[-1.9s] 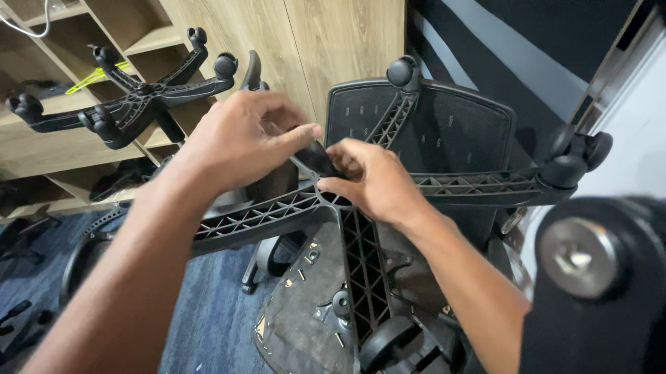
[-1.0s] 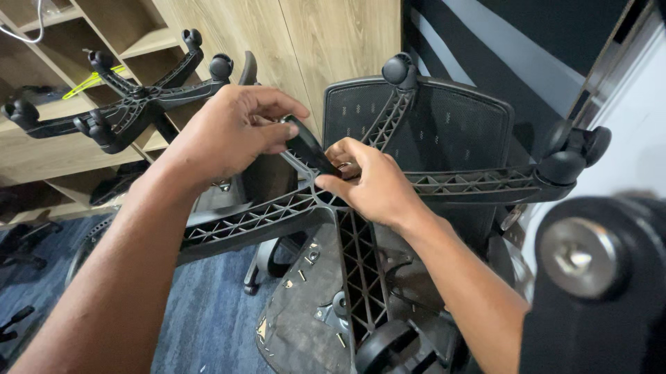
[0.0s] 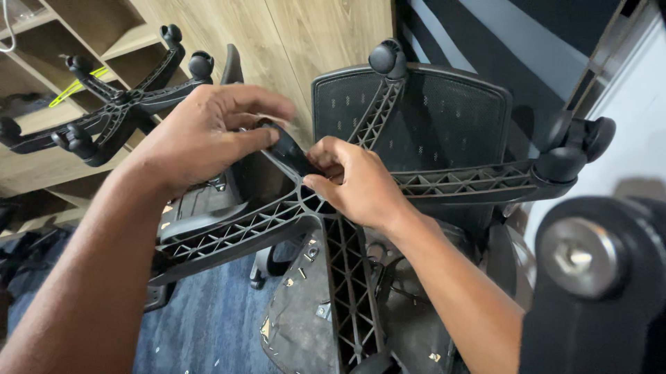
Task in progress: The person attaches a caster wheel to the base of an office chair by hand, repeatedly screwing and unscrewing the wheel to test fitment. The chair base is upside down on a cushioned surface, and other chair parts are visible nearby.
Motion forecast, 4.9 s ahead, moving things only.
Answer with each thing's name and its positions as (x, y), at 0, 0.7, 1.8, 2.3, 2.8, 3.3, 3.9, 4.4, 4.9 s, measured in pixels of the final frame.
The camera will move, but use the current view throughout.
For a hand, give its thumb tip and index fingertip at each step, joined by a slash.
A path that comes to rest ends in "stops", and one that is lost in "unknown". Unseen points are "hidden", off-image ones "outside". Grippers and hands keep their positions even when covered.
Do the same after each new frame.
black-handled screwdriver: (296, 160) (299, 157) (302, 156) (278, 163) (297, 156) (305, 162) (300, 163) (295, 166) (292, 158)
left hand: (279, 137)/(295, 116) (278, 139)/(299, 110) (271, 128)/(275, 107) (247, 121)/(253, 104) (261, 121)/(269, 93) (278, 137)/(276, 106) (281, 145)/(285, 101) (250, 124)/(267, 99) (246, 115)/(258, 89)
right hand: (305, 181)/(308, 161) (314, 178)/(314, 159) (313, 180)/(315, 164) (288, 191)/(286, 170) (308, 181)/(303, 160) (320, 192)/(312, 172) (310, 185)/(315, 168) (310, 182)/(299, 173) (307, 171)/(295, 159)

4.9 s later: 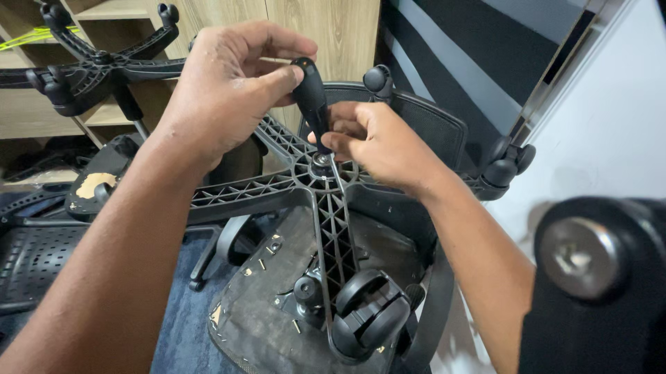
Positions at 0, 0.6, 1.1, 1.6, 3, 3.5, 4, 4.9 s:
black-handled screwdriver: (318, 123) (317, 130) (314, 136) (321, 133) (303, 123) (312, 141) (312, 141) (312, 134)
left hand: (298, 71)/(313, 52) (303, 95)/(315, 79) (310, 96)/(293, 93) (311, 108)/(316, 90) (294, 68)/(297, 64) (289, 112)/(308, 94) (306, 108)/(303, 89) (301, 101)/(306, 85)
right hand: (324, 140)/(311, 129) (316, 159)/(313, 146) (307, 163)/(333, 161) (311, 155)/(317, 138) (301, 144)/(305, 119) (312, 166)/(321, 145) (311, 159)/(321, 144) (307, 156)/(312, 146)

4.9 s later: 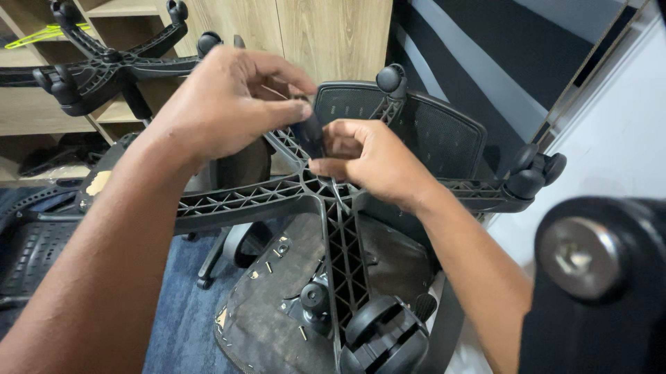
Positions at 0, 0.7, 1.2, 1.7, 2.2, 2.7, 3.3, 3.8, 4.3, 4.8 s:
black-handled screwdriver: (314, 146) (317, 159) (346, 123) (347, 116) (350, 130) (348, 148) (358, 159) (365, 156) (364, 159) (359, 159)
left hand: (302, 113)/(308, 95) (303, 134)/(320, 109) (343, 162)/(341, 125) (343, 147)/(348, 128) (349, 159)/(350, 145) (351, 173)/(346, 155) (360, 181)/(347, 151) (358, 183)/(358, 163) (357, 189)/(357, 169) (356, 181)/(352, 165)
right hand: (309, 169)/(314, 157) (305, 161)/(312, 124) (337, 114)/(340, 95) (356, 83)/(365, 56) (356, 99)/(359, 77) (350, 128)/(352, 110) (349, 134)/(380, 130) (374, 127)/(402, 139) (380, 141)/(404, 143) (363, 139)/(384, 120)

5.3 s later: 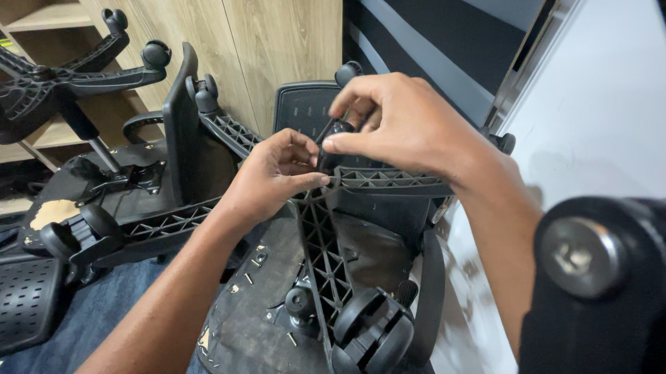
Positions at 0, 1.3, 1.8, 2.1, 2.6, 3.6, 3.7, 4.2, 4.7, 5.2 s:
black-handled screwdriver: (328, 159) (312, 154) (315, 150) (314, 151) (313, 152) (309, 154) (306, 145) (293, 143) (294, 156) (278, 155)
left hand: (325, 179)/(316, 156) (313, 179)/(305, 167) (306, 167)/(309, 140) (316, 169)/(307, 145) (311, 170)/(307, 156) (307, 175)/(302, 157) (303, 169)/(307, 154) (288, 168)/(296, 152) (291, 180)/(289, 167) (275, 177)/(274, 157)
right hand: (328, 147)/(337, 116) (314, 145)/(319, 103) (311, 134)/(309, 108) (306, 142)/(304, 105) (311, 131)/(315, 114) (303, 146)/(304, 103) (312, 126)/(304, 99) (306, 118)/(305, 96) (295, 127)/(320, 124) (292, 115)/(309, 117)

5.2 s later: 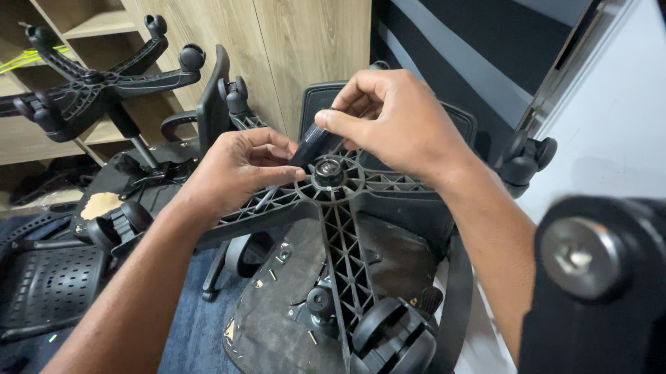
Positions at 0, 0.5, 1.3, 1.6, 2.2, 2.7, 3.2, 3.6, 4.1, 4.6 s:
black-handled screwdriver: (304, 156) (307, 166) (321, 186) (329, 186) (327, 184) (331, 189) (327, 191) (329, 189) (332, 187) (326, 180)
left hand: (300, 177)/(300, 159) (303, 190)/(302, 170) (326, 207)/(322, 171) (322, 204)/(322, 178) (327, 203)/(318, 178) (335, 204)/(332, 176) (334, 211)/(327, 177) (330, 211)/(325, 178) (326, 209)/(320, 176) (319, 198)/(318, 179)
right hand: (319, 118)/(335, 119) (332, 149)/(332, 130) (357, 174)/(365, 180) (352, 191)/(352, 167) (352, 188)/(341, 168) (357, 186)/(355, 180) (356, 182)/(363, 196) (358, 176)/(366, 194) (352, 171)/(367, 203) (344, 162)/(360, 185)

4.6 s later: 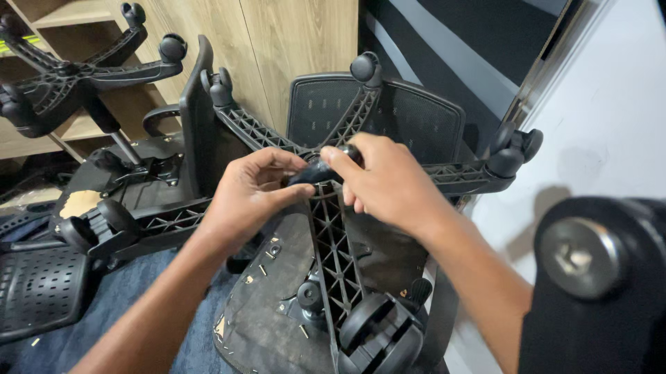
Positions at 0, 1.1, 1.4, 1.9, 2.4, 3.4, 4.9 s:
black-handled screwdriver: (310, 173) (309, 169) (309, 169) (305, 176) (362, 134) (358, 158) (354, 156)
left hand: (304, 192)/(302, 172) (301, 186)/(306, 166) (294, 183)/(306, 177) (297, 196)/(294, 169) (366, 151)/(358, 118) (357, 169)/(352, 146) (359, 170)/(345, 143)
right hand: (328, 155)/(345, 178) (319, 157)/(329, 170) (318, 155)/(339, 174) (310, 155)/(338, 189) (385, 133)/(384, 123) (361, 170)/(381, 157) (373, 140)/(406, 192)

